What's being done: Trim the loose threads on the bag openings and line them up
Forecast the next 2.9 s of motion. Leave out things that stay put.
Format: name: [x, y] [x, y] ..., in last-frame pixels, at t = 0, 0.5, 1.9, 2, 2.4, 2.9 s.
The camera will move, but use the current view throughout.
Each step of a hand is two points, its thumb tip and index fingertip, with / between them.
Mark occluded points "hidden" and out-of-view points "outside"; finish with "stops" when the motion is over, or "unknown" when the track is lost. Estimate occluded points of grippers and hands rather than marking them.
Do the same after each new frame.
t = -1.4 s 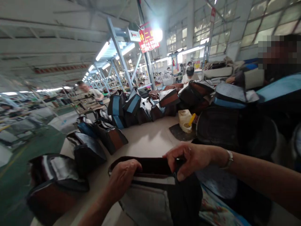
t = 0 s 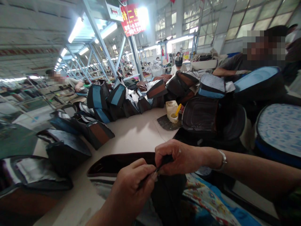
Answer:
black bag with pale patterned lining: [141, 187] [141, 194] [147, 201] stops
left hand: [155, 173]/[159, 181] [160, 175]/[152, 196] [145, 196]/[141, 205] [143, 197]/[141, 206] [142, 192]/[138, 209] [139, 191]/[140, 206]
right hand: [161, 176]/[160, 171] [168, 181]/[168, 183] [152, 196]/[150, 184] [154, 205]/[150, 183] [147, 190]/[150, 184] [152, 192]/[148, 194]

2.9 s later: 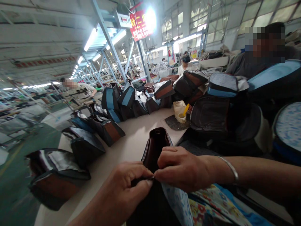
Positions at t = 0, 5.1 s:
black bag with brown side panels: [163, 90] [167, 81]
right hand: [163, 180]/[160, 181] [162, 68]/[166, 71]

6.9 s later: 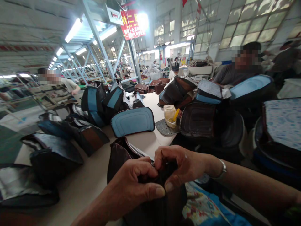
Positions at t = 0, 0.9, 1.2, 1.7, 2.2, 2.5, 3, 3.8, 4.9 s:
black bag with brown side panels: [146, 182] [150, 184] [150, 188] [155, 191] [157, 206] [151, 216] [155, 214] [158, 211] [160, 209]
left hand: [165, 195]/[153, 193] [160, 179]/[163, 190] [167, 178]/[154, 197] [168, 193]/[164, 207] [126, 182]/[120, 198] [132, 212]/[135, 193] [150, 206]/[132, 225] [147, 192]/[138, 210] [147, 194]/[145, 211]
right hand: [172, 203]/[161, 171] [171, 177]/[170, 176] [177, 190]/[171, 191] [181, 194]/[181, 193] [164, 206]/[156, 184] outside/[149, 196] outside/[150, 193] [154, 194]/[148, 189] [157, 193]/[155, 193]

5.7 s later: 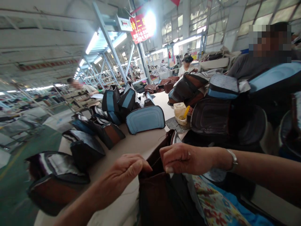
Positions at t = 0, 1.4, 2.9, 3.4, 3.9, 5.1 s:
black bag with brown side panels: [167, 185] [128, 167] [165, 167] [165, 171] [164, 174] [177, 181]
left hand: [145, 163]/[151, 179] [189, 166]/[169, 160] [177, 174]/[172, 177] [174, 170]/[173, 177] [171, 168]/[175, 177] [152, 167]/[153, 175]

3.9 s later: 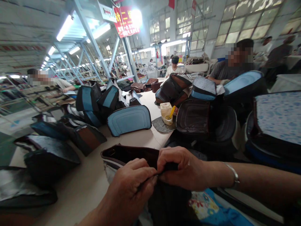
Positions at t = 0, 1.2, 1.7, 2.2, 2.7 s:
black bag with brown side panels: [146, 185] [160, 195] [138, 220] [140, 218] [141, 216]
left hand: [154, 176]/[158, 186] [132, 180]/[132, 191] [124, 218]/[124, 215] [128, 212]/outside [133, 206]/outside
right hand: [163, 179]/[161, 176] [147, 178]/[150, 177] outside/[136, 201] [134, 225]/[133, 198] [136, 212]/[134, 201]

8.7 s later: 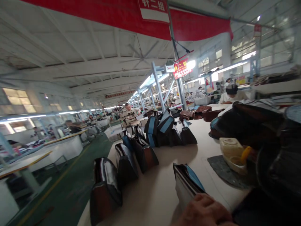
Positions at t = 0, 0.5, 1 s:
black bag with light blue panel: [193, 191] [193, 209] outside
left hand: outside outside/[229, 215] outside

